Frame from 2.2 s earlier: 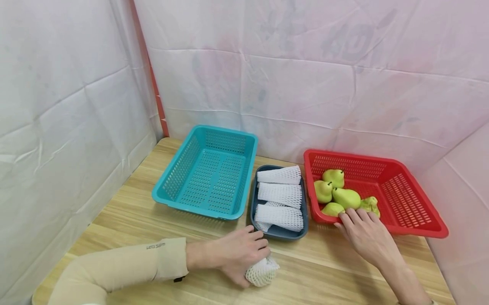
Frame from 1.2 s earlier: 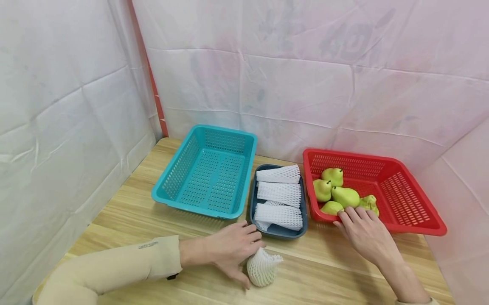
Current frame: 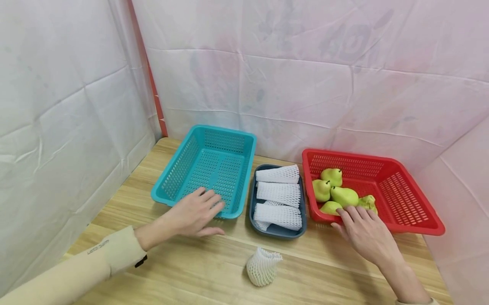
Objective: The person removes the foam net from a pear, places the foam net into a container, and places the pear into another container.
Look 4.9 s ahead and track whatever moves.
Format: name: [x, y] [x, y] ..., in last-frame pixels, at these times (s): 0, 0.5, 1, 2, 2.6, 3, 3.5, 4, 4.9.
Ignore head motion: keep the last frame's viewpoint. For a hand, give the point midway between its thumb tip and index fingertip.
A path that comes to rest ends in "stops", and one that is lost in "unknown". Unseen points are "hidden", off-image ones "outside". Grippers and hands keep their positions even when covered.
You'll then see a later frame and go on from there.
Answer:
white foam net: [263, 266] [263, 266] [263, 266] [259, 268] [259, 269] [261, 267] [260, 266] [262, 262] [277, 224]
left hand: [230, 222] [221, 218] stops
right hand: [347, 219] [325, 233] [300, 248] [266, 273] [265, 278] [269, 276] [272, 273] [275, 268] [300, 223]

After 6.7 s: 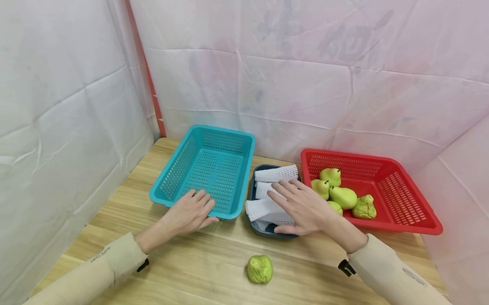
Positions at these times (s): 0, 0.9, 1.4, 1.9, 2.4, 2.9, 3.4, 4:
green pear: [260, 269] [260, 269] [260, 269] [259, 269] [259, 269] [278, 251] [312, 228] [346, 204]
right hand: [279, 213] [269, 263] [264, 274] [263, 276] [266, 273] [287, 257] [321, 230] [357, 206]

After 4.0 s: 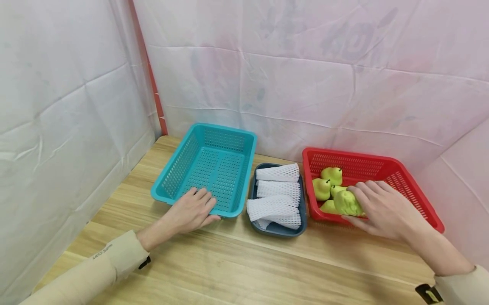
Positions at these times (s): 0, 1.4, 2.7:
green pear: [348, 203] [390, 202] [380, 197]
right hand: [359, 205] [403, 207] [393, 198]

